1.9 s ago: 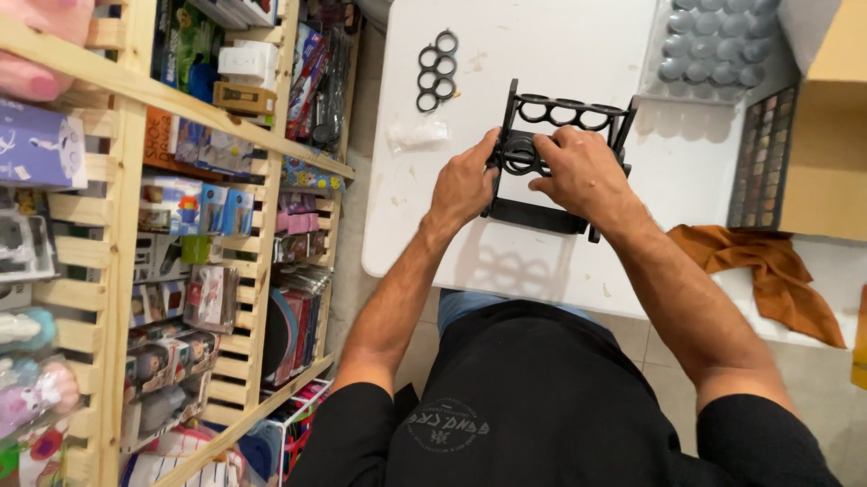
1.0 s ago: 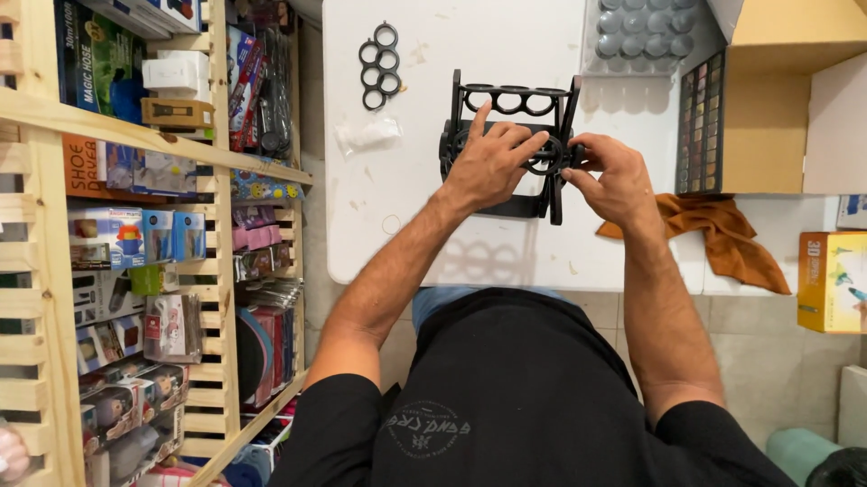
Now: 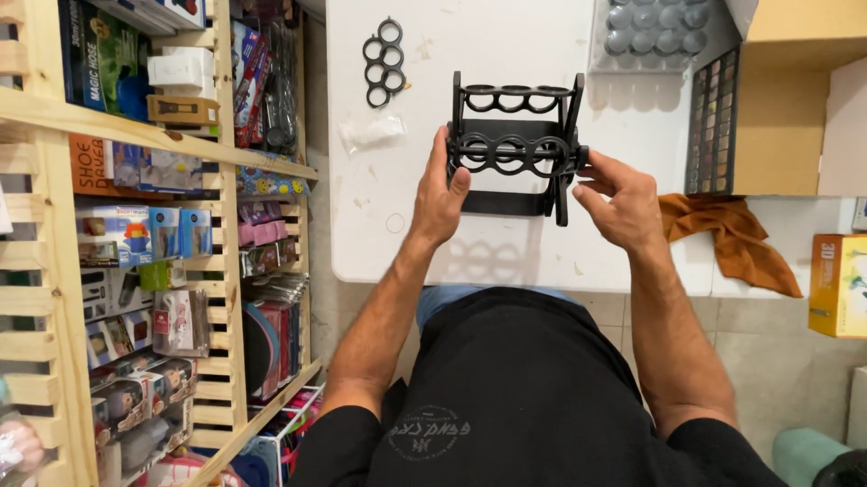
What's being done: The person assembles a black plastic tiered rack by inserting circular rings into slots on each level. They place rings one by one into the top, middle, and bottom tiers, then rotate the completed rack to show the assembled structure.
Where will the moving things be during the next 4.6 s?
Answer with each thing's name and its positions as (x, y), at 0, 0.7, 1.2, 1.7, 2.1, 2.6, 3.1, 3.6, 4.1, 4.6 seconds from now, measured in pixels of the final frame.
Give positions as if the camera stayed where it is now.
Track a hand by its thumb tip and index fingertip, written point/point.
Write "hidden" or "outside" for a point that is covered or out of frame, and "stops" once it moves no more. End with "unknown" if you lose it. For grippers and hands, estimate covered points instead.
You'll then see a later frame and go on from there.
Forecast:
black three-ring plastic strip: (509, 154) (515, 148) (519, 121) stops
black three-ring plastic strip: (375, 73) (375, 73) (365, 64) (371, 62) (475, 213) (504, 222) (510, 192) stops
left hand: (466, 171)/(442, 128) (457, 163)/(456, 125) (390, 88)/(391, 79) (382, 71)/(385, 78) (439, 203)/(442, 200) (461, 213)/(459, 203) (454, 205)/(451, 181) (453, 203)/(451, 181) (454, 207)/(450, 182) (462, 206)/(454, 174)
right hand: (576, 188)/(583, 150) (575, 167)/(583, 131) (579, 139)/(590, 120) (607, 155)/(616, 135) (531, 213)/(540, 185) (534, 230)/(526, 202) (534, 203)/(536, 179) (533, 204)/(534, 177) (528, 202)/(524, 177) (530, 222)/(527, 169)

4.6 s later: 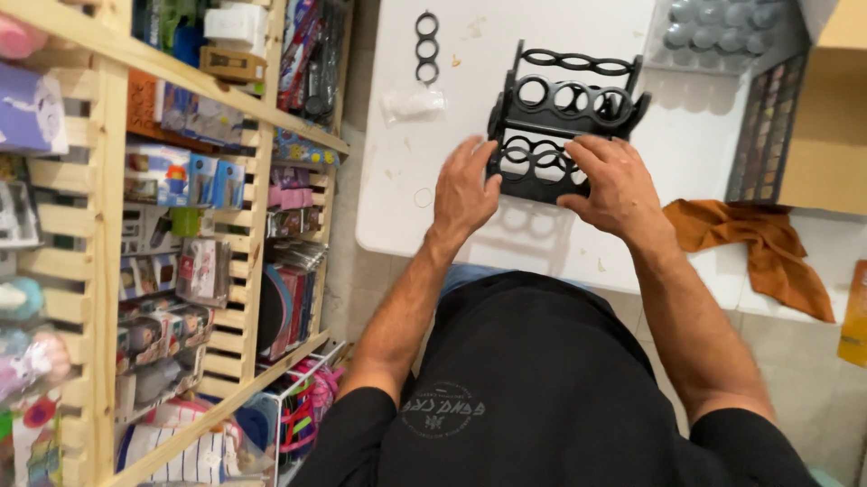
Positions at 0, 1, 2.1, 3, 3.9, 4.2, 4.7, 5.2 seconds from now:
black three-ring plastic strip: (570, 99) (572, 85) (563, 82) (561, 85) (567, 88) stops
black three-ring plastic strip: (549, 161) (556, 160) (547, 157) (532, 183) (541, 194) stops
black three-ring plastic strip: (427, 49) (427, 49) (427, 49) (424, 48) (470, 166) (529, 225) (554, 159) (555, 162)
left hand: (498, 177)/(495, 143) (562, 184)/(591, 151) (574, 181)/(593, 151) (413, 72)/(411, 74) (442, 147)/(458, 145) (499, 207)/(512, 201) (491, 181)/(490, 140) (502, 173)/(496, 141)
right hand: (563, 202)/(568, 147) (614, 177)/(622, 161) (600, 176)/(614, 151) (633, 106)/(657, 83) (616, 174)/(642, 145) (530, 249)/(532, 203) (567, 181)/(563, 145) (567, 189)/(563, 143)

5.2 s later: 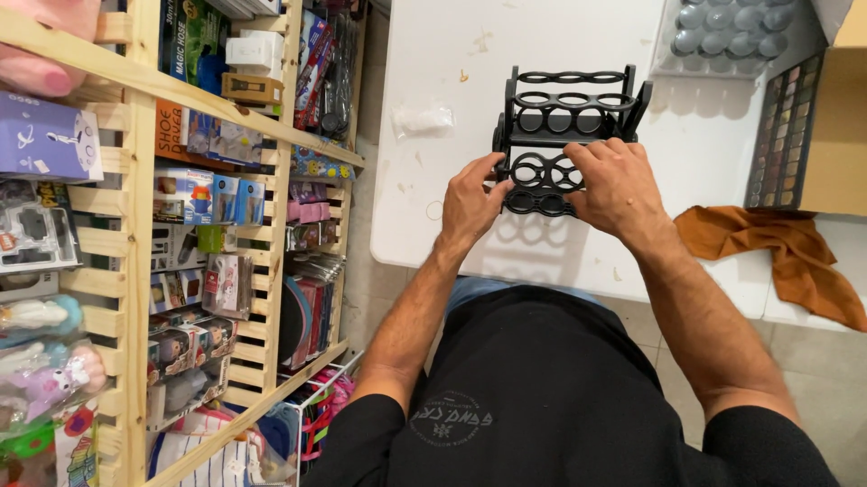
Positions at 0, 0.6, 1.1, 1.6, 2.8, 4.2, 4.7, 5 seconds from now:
left hand: (509, 184)/(502, 154) (501, 184)/(497, 152) (581, 209)/(611, 150) (567, 187)/(600, 157) (570, 192)/(599, 159) (546, 164)/(545, 127) (486, 135)/(497, 128) (489, 130)/(490, 145)
right hand: (575, 198)/(569, 153) (556, 204)/(556, 157) (610, 200)/(616, 173) (618, 190)/(628, 170) (619, 189)/(627, 171) (634, 198)/(639, 166) (626, 158)/(627, 135) (627, 150)/(624, 137)

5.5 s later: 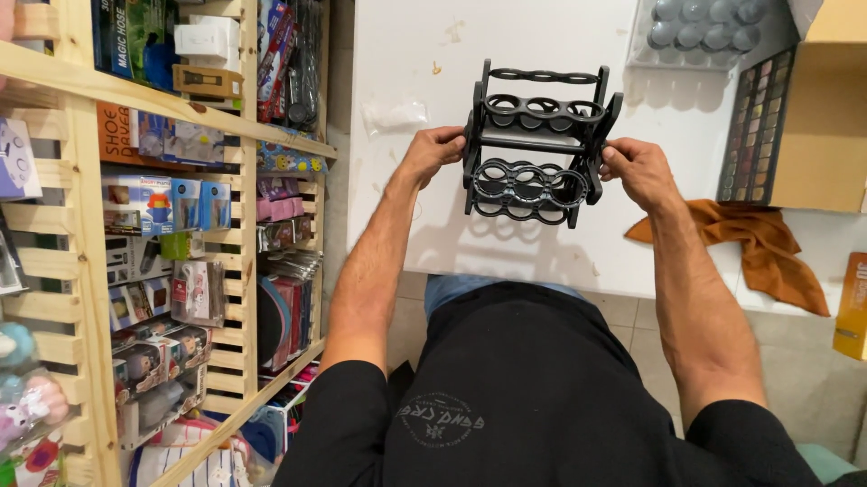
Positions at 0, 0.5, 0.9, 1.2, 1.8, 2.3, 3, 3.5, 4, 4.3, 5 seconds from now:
black plastic rotating rack: (540, 143) (541, 141) (536, 142) (539, 142) (537, 147) (539, 146) (550, 150) (528, 152) (527, 119) (539, 120) (535, 120)
left hand: (470, 139)/(469, 129) (471, 137)/(471, 123) (465, 147)/(463, 126) (464, 143)/(464, 130) (464, 148)/(464, 135) (465, 148)/(466, 133) (455, 150)/(463, 147) (534, 251)/(512, 220) (502, 197)/(493, 186) (499, 205)/(478, 176) (493, 208)/(487, 212)
right hand: (605, 149)/(598, 147) (607, 144)/(598, 156) (610, 97)/(613, 70) (607, 113)/(615, 97) (586, 177)/(602, 150) (628, 76)/(619, 82) (606, 116)/(619, 106) (612, 157)/(612, 159) (599, 164)/(600, 161) (612, 146)/(609, 146) (612, 163)/(618, 147)

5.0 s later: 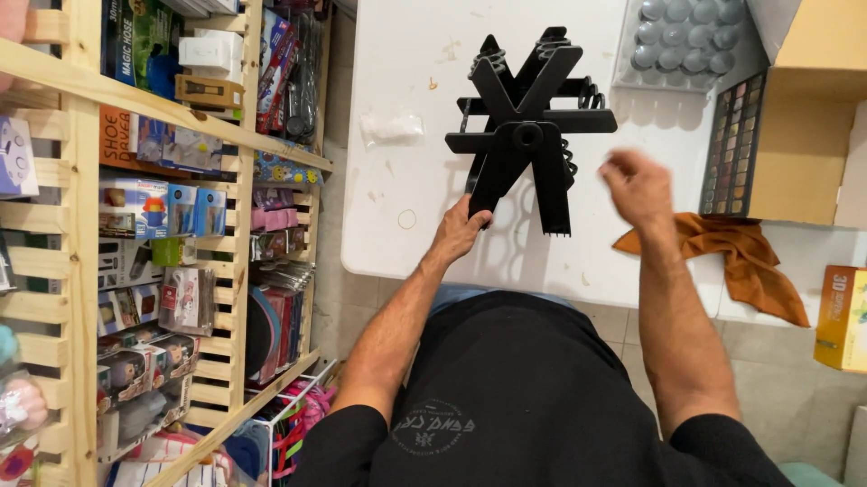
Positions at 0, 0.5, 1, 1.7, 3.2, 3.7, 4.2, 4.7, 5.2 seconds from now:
right hand: (601, 170)/(607, 154) (587, 177)/(600, 143) (594, 162)/(602, 140) (552, 212)/(560, 178) (574, 186)/(578, 165) (589, 163)/(598, 140) (579, 187)/(581, 180) (551, 209)/(558, 192) (536, 213)/(569, 168)

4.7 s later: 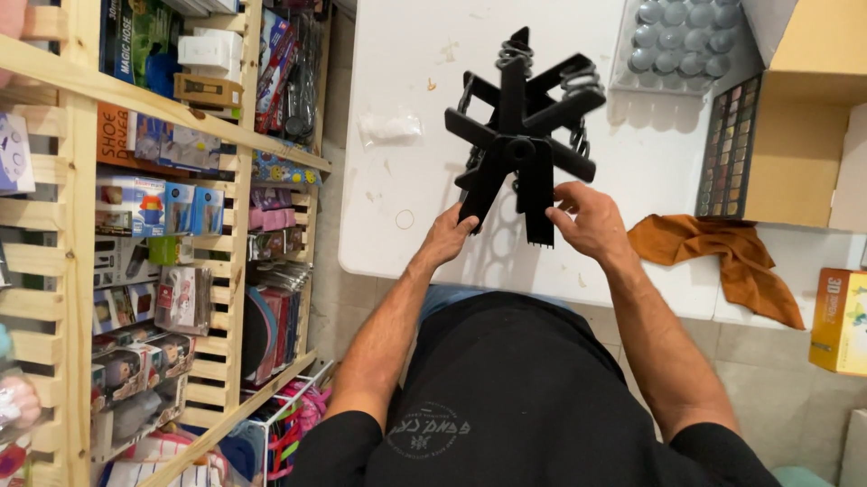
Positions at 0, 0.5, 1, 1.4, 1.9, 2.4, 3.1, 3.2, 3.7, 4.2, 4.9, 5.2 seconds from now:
black plastic rotating rack: (522, 135) (521, 131) (523, 137) (537, 122) (505, 136) (538, 159) (545, 152) (554, 159) (549, 168) (528, 139) (514, 142) (521, 157)
left hand: (476, 217)/(471, 225) (490, 220)/(484, 218) (528, 240)/(516, 239) (519, 230)/(508, 228) (505, 238)/(498, 231) (472, 256)/(480, 251) (487, 185)/(469, 153) (496, 204)/(475, 177) (486, 219)/(478, 176) (499, 210)/(482, 199) (479, 176)/(473, 181) (486, 195)/(477, 196)
right hand: (546, 209)/(552, 193) (530, 213)/(563, 169) (579, 207)/(591, 169) (578, 206)/(597, 171) (551, 203)/(563, 181) (591, 170)/(602, 167) (610, 141)/(621, 142) (642, 123)/(644, 123) (537, 267)/(558, 235) (571, 202)/(583, 182) (558, 202)/(565, 189) (553, 196)/(569, 173)

